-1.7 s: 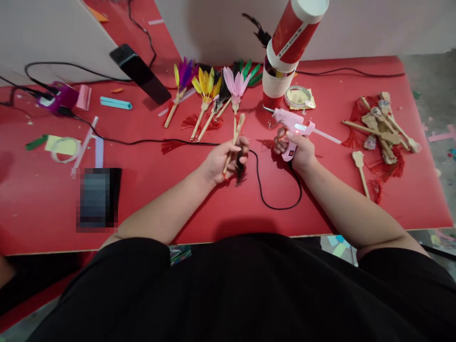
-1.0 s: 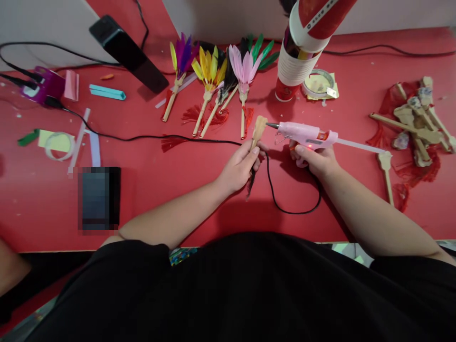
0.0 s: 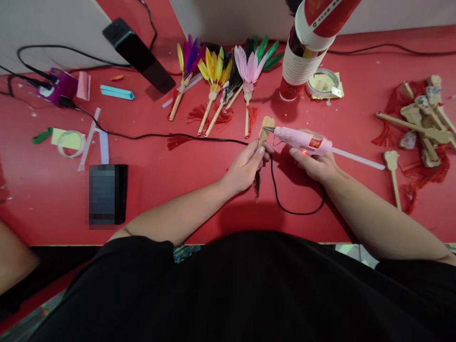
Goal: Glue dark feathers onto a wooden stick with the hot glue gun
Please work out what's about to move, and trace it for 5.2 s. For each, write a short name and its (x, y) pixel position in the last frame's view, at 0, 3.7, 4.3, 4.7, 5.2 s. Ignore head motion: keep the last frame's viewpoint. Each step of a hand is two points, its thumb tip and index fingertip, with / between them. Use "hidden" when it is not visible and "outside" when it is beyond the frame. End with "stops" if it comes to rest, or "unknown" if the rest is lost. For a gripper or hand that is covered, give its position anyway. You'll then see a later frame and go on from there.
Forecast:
wooden stick with paddle head: (261, 141) (260, 139) (254, 134) (250, 132) (249, 127)
pink hot glue gun: (302, 141) (299, 146) (322, 129) (337, 117) (359, 102)
left hand: (270, 142)/(271, 153) (268, 143)/(265, 155) (262, 136)/(257, 149) (261, 131)/(255, 145) (260, 124)/(256, 143)
right hand: (285, 150)/(286, 146) (283, 152)/(290, 155) unknown

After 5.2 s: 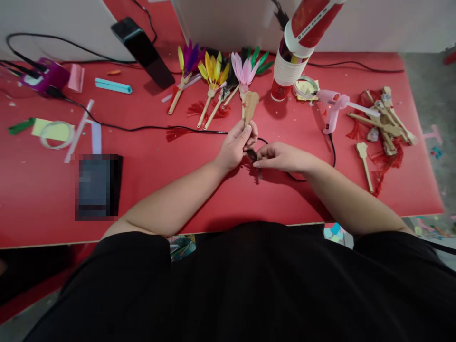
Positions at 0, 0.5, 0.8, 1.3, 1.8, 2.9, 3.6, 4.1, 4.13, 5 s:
wooden stick with paddle head: (247, 118) (252, 118) (258, 126) (257, 130) stops
broad dark brown feather: (253, 158) (284, 57) (271, 74) (267, 82) (268, 81) (261, 89) (265, 88) (267, 88) (268, 87) (271, 89)
left hand: (257, 115)/(252, 133) (259, 122)/(258, 131) (261, 133)/(266, 129) (259, 135)/(264, 124) (260, 131)/(264, 125) (265, 126)/(262, 135) stops
right hand: (248, 168)/(259, 170) (262, 87)/(275, 93) (260, 102)/(269, 97) (257, 109)/(266, 102) (256, 110)/(266, 103) (252, 125)/(260, 119) (253, 125)/(260, 118) (254, 124)/(259, 118) (254, 124)/(259, 117) (252, 120)/(261, 114)

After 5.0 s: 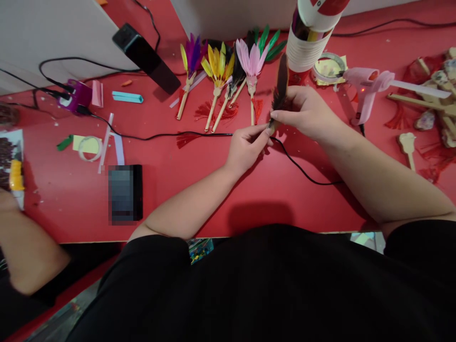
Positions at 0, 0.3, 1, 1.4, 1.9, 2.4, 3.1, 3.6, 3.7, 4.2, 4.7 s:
wooden stick with paddle head: (271, 130) (272, 130) (272, 130) (270, 130) (270, 130) (261, 125) stops
broad dark brown feather: (281, 84) (278, 81) (276, 83) (277, 84) (276, 85) (253, 80) (255, 82) (255, 80) stops
left hand: (276, 126)/(276, 131) (276, 127)/(277, 133) (276, 128)/(277, 132) (277, 127)/(277, 133) (279, 126)/(276, 133) (267, 117)/(264, 126) (266, 117)/(263, 127) (267, 118)/(263, 128) stops
right hand: (261, 120)/(272, 111) (262, 120)/(274, 109) (264, 121)/(274, 108) (264, 125)/(272, 110) (264, 123)/(271, 108) (302, 81)/(301, 100) (321, 94)/(301, 113) (308, 95)/(301, 111) (303, 93)/(301, 108) (307, 101)/(296, 115) (311, 105)/(298, 116)

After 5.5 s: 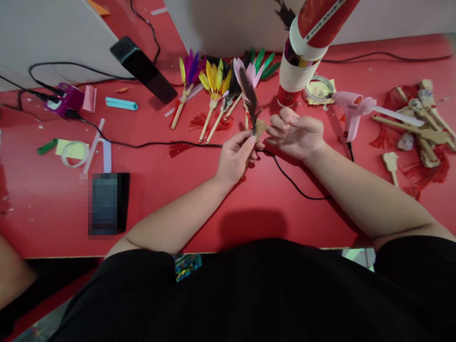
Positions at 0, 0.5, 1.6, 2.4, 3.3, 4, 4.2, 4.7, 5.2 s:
wooden stick with paddle head: (256, 138) (251, 135) (255, 135) (277, 156) (262, 139) stops
pink hot glue gun: (354, 106) (354, 106) (354, 106) (354, 106) (351, 106) (304, 143) (301, 147) stops
broad dark brown feather: (249, 94) (241, 94) (246, 93) (293, 117) (256, 96) (254, 88) stops
slim curved black feather: (285, 13) (285, 13) hidden (288, 146) (268, 145) stops
left hand: (258, 134)/(257, 138) (260, 136)/(253, 135) (263, 135)/(256, 137) (287, 164)/(282, 163) (266, 145)/(270, 137) (269, 144)/(271, 137) stops
right hand: (284, 117)/(291, 124) (273, 125)/(280, 123) unknown

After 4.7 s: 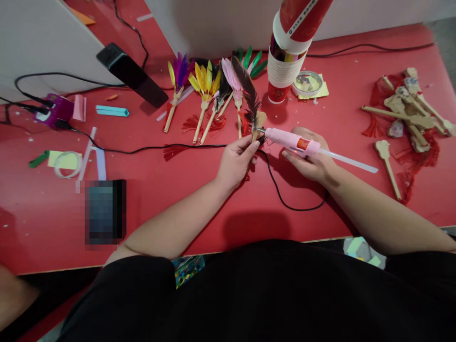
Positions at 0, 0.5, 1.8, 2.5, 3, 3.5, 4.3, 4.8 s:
wooden stick with paddle head: (256, 132) (256, 133) (257, 134) (256, 134) (253, 133) (255, 133) (266, 139) (266, 144)
pink hot glue gun: (292, 143) (292, 142) (295, 139) (291, 146) (347, 100) (336, 99) (339, 102) (339, 102)
broad dark brown feather: (247, 85) (246, 86) (247, 86) (247, 84) (244, 87) (245, 87) (267, 93) (271, 95)
slim curved black feather: (261, 140) (261, 140) (261, 140) (261, 140) (261, 140) (261, 140) (280, 134) (307, 107)
left hand: (264, 140)/(264, 136) (264, 140)/(263, 134) (265, 140)/(264, 133) (265, 143)/(262, 135) (262, 140)/(261, 132) (262, 140)/(262, 135) (272, 146)/(272, 144) (266, 135)/(271, 150)
right hand: (275, 154)/(296, 152) (275, 154)/(297, 152) (278, 152)/(291, 151) (277, 155)/(287, 155) (326, 114)/(324, 113) (323, 119)/(337, 122) (276, 143)/(290, 145) (284, 135)/(295, 138)

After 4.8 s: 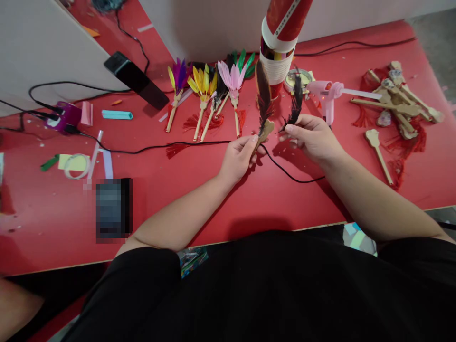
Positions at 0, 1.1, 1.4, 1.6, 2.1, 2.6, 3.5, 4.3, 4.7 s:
wooden stick with paddle head: (261, 138) (267, 142) (267, 142) (269, 142) stops
broad dark brown feather: (264, 91) (280, 95) (280, 97) (280, 96) (282, 99) (282, 99) (283, 101) stops
slim curved black feather: (296, 99) (273, 103) (288, 99) (290, 99) (294, 100) (293, 99) (292, 99) (287, 107) (287, 106)
left hand: (261, 128)/(267, 143) (273, 138)/(272, 146) (274, 139)/(272, 148) (274, 139)/(273, 150) (274, 141)/(273, 149) (276, 141)/(274, 150) (274, 143)/(271, 156) (271, 144)/(275, 145) (273, 144)/(275, 150)
right hand: (277, 127)/(289, 131) (265, 138)/(281, 136) (265, 136)/(282, 134) unknown

